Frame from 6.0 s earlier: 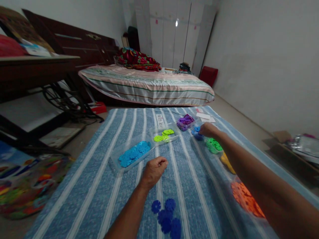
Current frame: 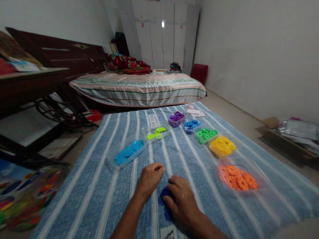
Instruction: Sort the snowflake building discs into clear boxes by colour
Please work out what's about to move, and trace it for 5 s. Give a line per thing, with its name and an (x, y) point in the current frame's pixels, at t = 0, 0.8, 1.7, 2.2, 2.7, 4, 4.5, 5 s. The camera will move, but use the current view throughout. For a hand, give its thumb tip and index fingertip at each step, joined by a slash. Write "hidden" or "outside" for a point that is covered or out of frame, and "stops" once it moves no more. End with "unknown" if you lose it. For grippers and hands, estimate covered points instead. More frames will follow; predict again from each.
small bunch of dark blue snowflake discs: (164, 197) (164, 197) (163, 197) (165, 197) (165, 197) (163, 199) (163, 199) (174, 179)
left hand: (164, 168)/(165, 171) (162, 163)/(163, 166) stops
right hand: (167, 196)/(165, 192) (169, 194)/(167, 197) (169, 195)/(169, 200) (182, 135)/(185, 139) unknown

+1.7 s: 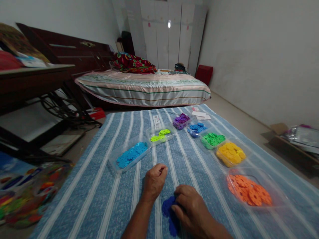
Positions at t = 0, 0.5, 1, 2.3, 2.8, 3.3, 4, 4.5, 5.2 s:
small bunch of dark blue snowflake discs: (168, 206) (170, 206) (170, 206) (167, 208) (168, 208) (180, 187) (194, 129) hidden hidden
right hand: (174, 205)/(175, 211) (189, 138)/(192, 143) unknown

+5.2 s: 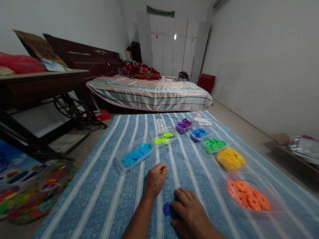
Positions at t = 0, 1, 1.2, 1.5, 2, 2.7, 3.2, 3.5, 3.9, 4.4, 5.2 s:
small bunch of dark blue snowflake discs: hidden hidden hidden hidden (184, 208) (185, 206) hidden hidden hidden hidden (192, 144)
right hand: (171, 224)/(170, 208) (178, 215)/(177, 201) (179, 218)/(178, 203) (181, 215)/(178, 205) (183, 211)/(182, 209) (185, 207)/(185, 211) (186, 205)/(184, 206) (187, 204)/(184, 208) (188, 203)/(185, 209) (189, 209)/(184, 212) (193, 146)/(190, 145)

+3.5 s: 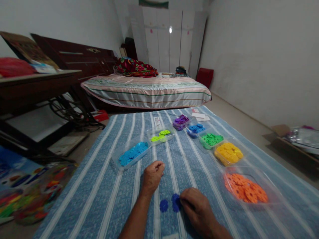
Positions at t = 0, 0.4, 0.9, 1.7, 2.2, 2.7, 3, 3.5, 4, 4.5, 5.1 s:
small bunch of dark blue snowflake discs: (175, 202) (175, 202) (175, 202) (175, 202) (175, 202) (175, 202) (175, 202) (171, 206) hidden hidden (182, 192)
small bunch of dark blue snowflake discs: hidden hidden hidden (188, 141) (190, 129) hidden hidden hidden hidden hidden hidden
right hand: (184, 200)/(181, 204) (184, 200)/(182, 206) (185, 205)/(181, 209) (189, 142)/(186, 141) (192, 128)/(191, 127) (193, 132)/(192, 133) (188, 144)/(187, 142) (169, 219)/(170, 205) (176, 212)/(173, 210) (181, 214)/(177, 210) (185, 194)/(184, 197)

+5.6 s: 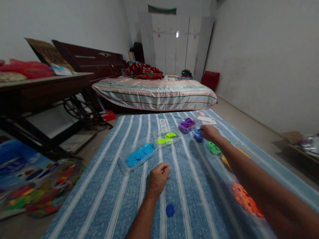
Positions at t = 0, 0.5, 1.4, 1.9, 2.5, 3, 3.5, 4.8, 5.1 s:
left hand: (170, 168)/(171, 169) (170, 168)/(171, 170) (170, 167)/(171, 169) (170, 168)/(171, 169) (170, 168)/(171, 169) (170, 168)/(170, 169) (170, 168)/(171, 170) (170, 173)/(172, 174) (174, 190)/(177, 187)
right hand: (201, 132)/(202, 133) (183, 161)/(183, 163) (169, 212)/(167, 208) (174, 208)/(170, 212) (196, 140)/(197, 143) (194, 141)/(195, 145) (176, 209)/(175, 201) (181, 202)/(176, 199) (181, 202)/(175, 200)

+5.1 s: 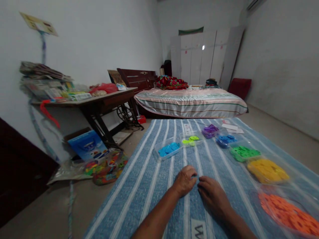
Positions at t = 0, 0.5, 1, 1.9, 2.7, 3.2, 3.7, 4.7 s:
left hand: (195, 179)/(198, 177) (199, 197)/(200, 184) (201, 201)/(198, 181) (200, 199)/(197, 181) unknown
right hand: (201, 189)/(196, 187) (201, 188)/(196, 187) (202, 188)/(197, 188) (202, 187)/(198, 187) (178, 199)/(176, 186) (169, 196)/(171, 196) (180, 179)/(178, 184) (186, 181)/(184, 184)

